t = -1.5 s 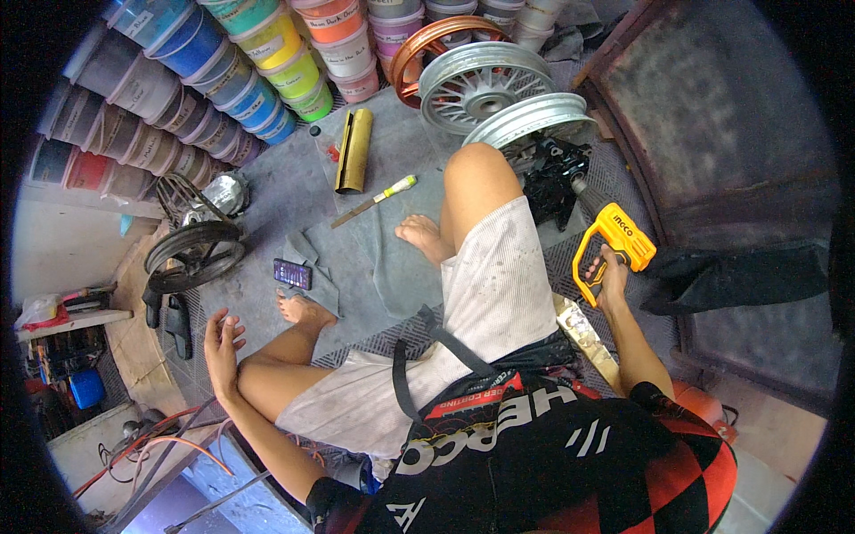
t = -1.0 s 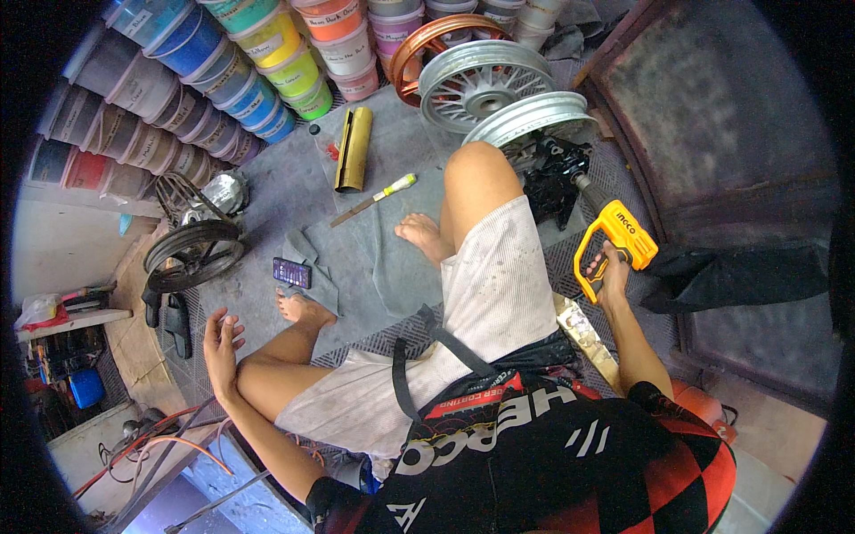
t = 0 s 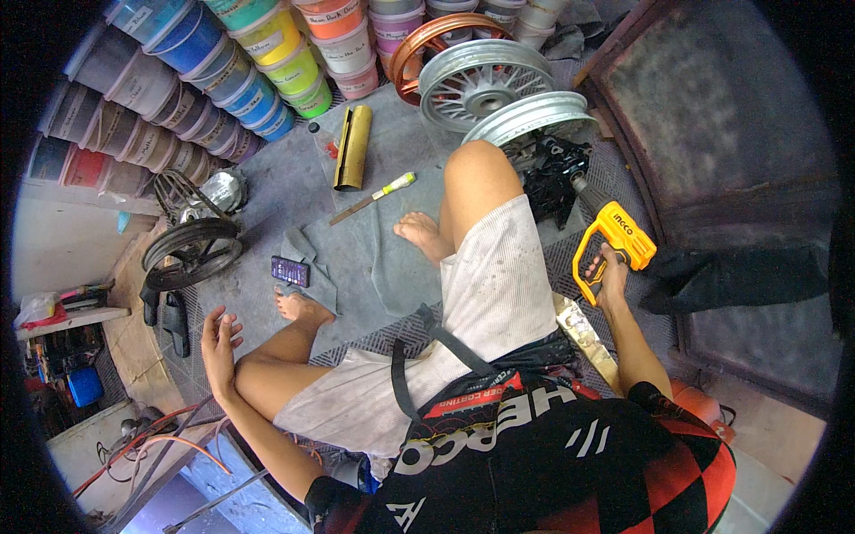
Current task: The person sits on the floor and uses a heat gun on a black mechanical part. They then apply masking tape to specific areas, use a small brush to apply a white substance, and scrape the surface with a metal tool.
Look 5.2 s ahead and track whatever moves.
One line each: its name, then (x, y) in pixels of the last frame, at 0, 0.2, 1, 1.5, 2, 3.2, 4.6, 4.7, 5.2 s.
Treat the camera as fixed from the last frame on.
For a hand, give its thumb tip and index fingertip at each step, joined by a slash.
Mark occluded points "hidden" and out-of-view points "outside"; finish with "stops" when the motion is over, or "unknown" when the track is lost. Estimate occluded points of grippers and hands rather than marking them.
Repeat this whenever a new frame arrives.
yellow heat gun: (619, 238) (620, 237) (619, 235) (620, 237) (620, 235) (573, 232) stops
right hand: (603, 244)/(602, 251) (605, 243)/(603, 250) (605, 242)/(602, 249) (606, 243)/(604, 250) (606, 244)/(605, 252) (564, 259)/(572, 246) stops

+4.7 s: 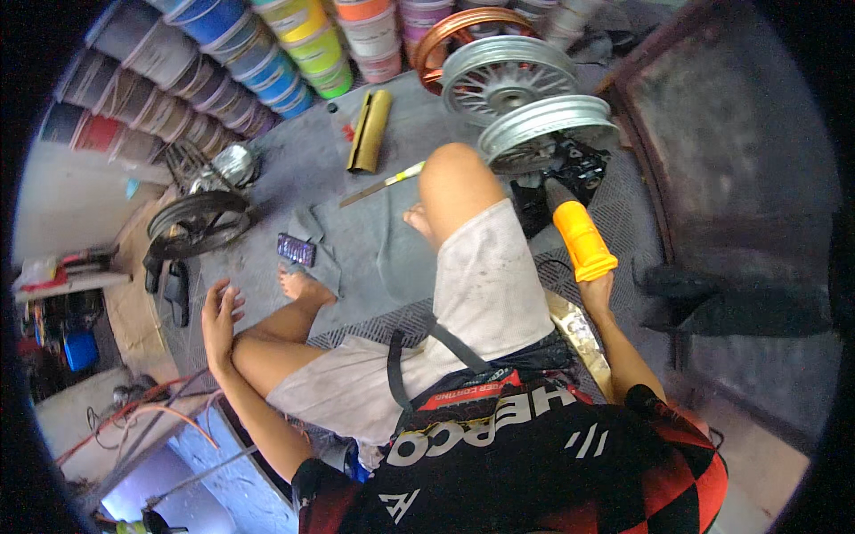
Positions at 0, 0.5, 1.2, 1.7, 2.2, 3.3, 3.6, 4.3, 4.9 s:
yellow heat gun: (580, 236) (581, 237) (579, 237) (579, 237) (580, 238) (582, 236) (585, 236) (612, 248) (622, 247)
left hand: (231, 290)/(229, 281) (228, 288)/(227, 279) (228, 288)/(227, 279) (227, 289)/(227, 280) (228, 287)/(227, 279) (227, 288)/(226, 280) (227, 289)/(226, 279) (243, 268)/(241, 259) (535, 128)/(528, 121)
right hand: (574, 266)/(584, 254) (576, 265)/(584, 254) (575, 263)/(581, 253) (574, 263)/(582, 252) (574, 266)/(582, 255) (577, 265)/(585, 253) (579, 265)/(587, 253) (603, 271)/(613, 260) (612, 264)/(620, 254)

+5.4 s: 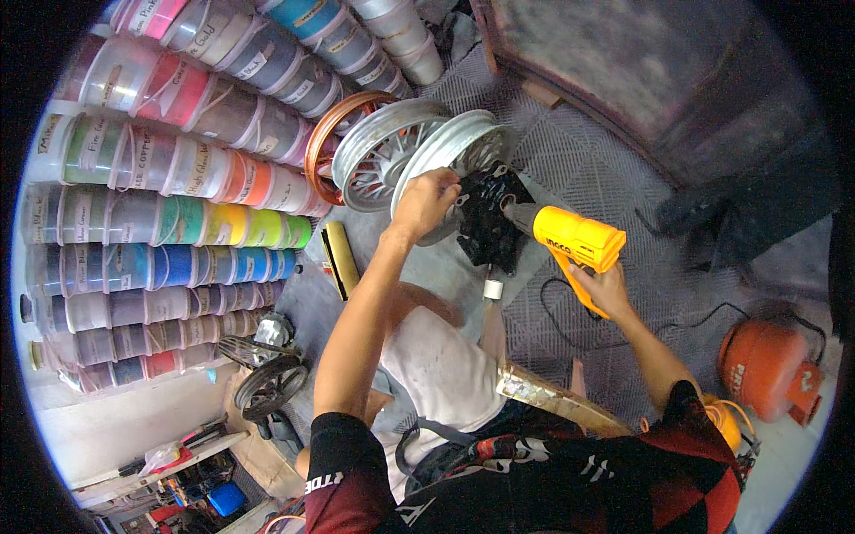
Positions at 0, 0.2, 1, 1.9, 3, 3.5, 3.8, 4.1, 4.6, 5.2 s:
yellow heat gun: (573, 242) (578, 240) (585, 245) (585, 244) (628, 240) (599, 246) (602, 252) (601, 260) stops
black metal swingarm part: (490, 219) (494, 218) (491, 219) (494, 218) (515, 232) (516, 240) (532, 236) (525, 240) (418, 324) (372, 389)
left hand: (457, 190)/(453, 181) (471, 198)/(469, 174) (461, 195)/(467, 179) (468, 207)/(470, 177) (503, 234)/(501, 194) (527, 238)/(512, 215) (540, 243)/(526, 219) (543, 260)/(528, 232) (344, 424)/(312, 355) (319, 478)/(306, 444)
right hand: (572, 267)/(578, 249) (573, 269)/(578, 251) (577, 277)/(583, 262) (582, 273)/(587, 276) (634, 274)/(636, 248) (608, 271)/(615, 251) (612, 279)/(618, 257) (614, 269)/(621, 261) (680, 146)/(616, 129) (381, 306)/(393, 323)

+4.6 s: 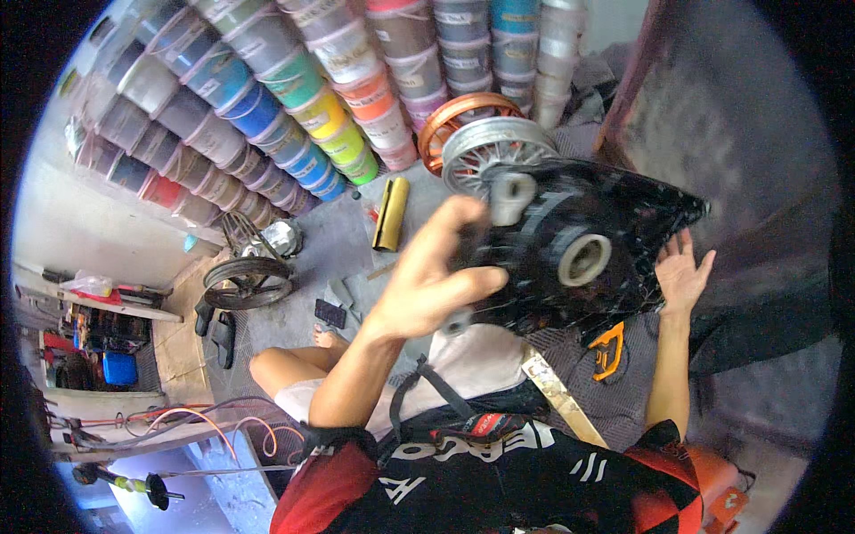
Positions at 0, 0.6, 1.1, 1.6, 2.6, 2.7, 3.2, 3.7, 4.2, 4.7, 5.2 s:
black metal swingarm part: (568, 248) (410, 316) (420, 347) (408, 350) (353, 354) (365, 351) (354, 349) stops
roll of white masking tape: (512, 309) (512, 309) (512, 309) (512, 309) (512, 309) (512, 309) (520, 306) (392, 307) (354, 378) (375, 392) (361, 383)
left hand: (503, 280)/(500, 215) (293, 377)/(296, 338) (321, 387)/(319, 353) (307, 382)/(307, 362) (281, 409)/(277, 385) (277, 413)/(267, 393) (219, 397)/(204, 380) (413, 347)/(381, 300) (372, 377)/(358, 372) (382, 423)/(375, 396) (375, 383)/(357, 371)
right hand: (717, 258)/(686, 227) (484, 244)/(475, 266) (507, 270)/(502, 290) (506, 272)/(499, 289) (497, 272)/(489, 283) (519, 256)/(517, 263) (519, 317)/(527, 296) (431, 344)/(427, 295) (406, 396)/(369, 355) (420, 373)/(413, 360) (404, 430)/(401, 373)

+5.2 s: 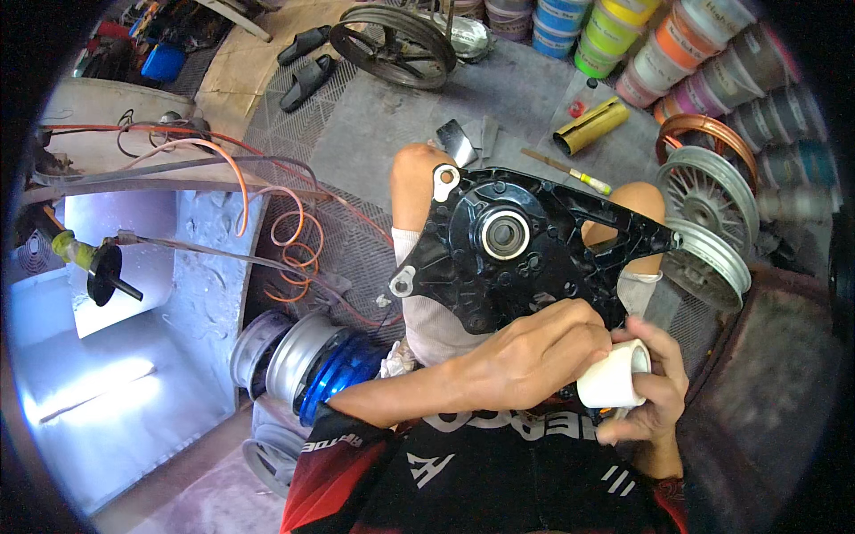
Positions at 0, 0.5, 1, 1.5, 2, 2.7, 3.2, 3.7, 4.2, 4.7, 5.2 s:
roll of white masking tape: (613, 375) (609, 363) (598, 279) (583, 349) (549, 389) (553, 416) (590, 358) (536, 331) (528, 325) (525, 337) (567, 346)
torn strip of masking tape: hidden hidden (516, 269) (528, 362) (521, 426) (446, 358) (505, 257) (507, 243) (503, 235) (492, 241) (506, 278)
left hand: (596, 363)/(603, 345) (569, 354)/(560, 335) (470, 268)/(457, 255) (538, 389)/(535, 313) (513, 400)/(515, 389) (446, 357)/(448, 348) (489, 254)/(527, 228) (487, 255)/(526, 222) (487, 264)/(526, 207) (467, 238)/(468, 167) (476, 277)/(465, 217)
right hand: (588, 438)/(629, 379) (593, 399)/(630, 364) (581, 300)/(615, 283) (561, 379)/(587, 362) (521, 408)/(550, 404) (516, 438)/(558, 437) (550, 379)/(592, 377) (533, 355)/(551, 346) (526, 357)/(542, 344) (527, 364)/(540, 352) (549, 369)/(566, 360)

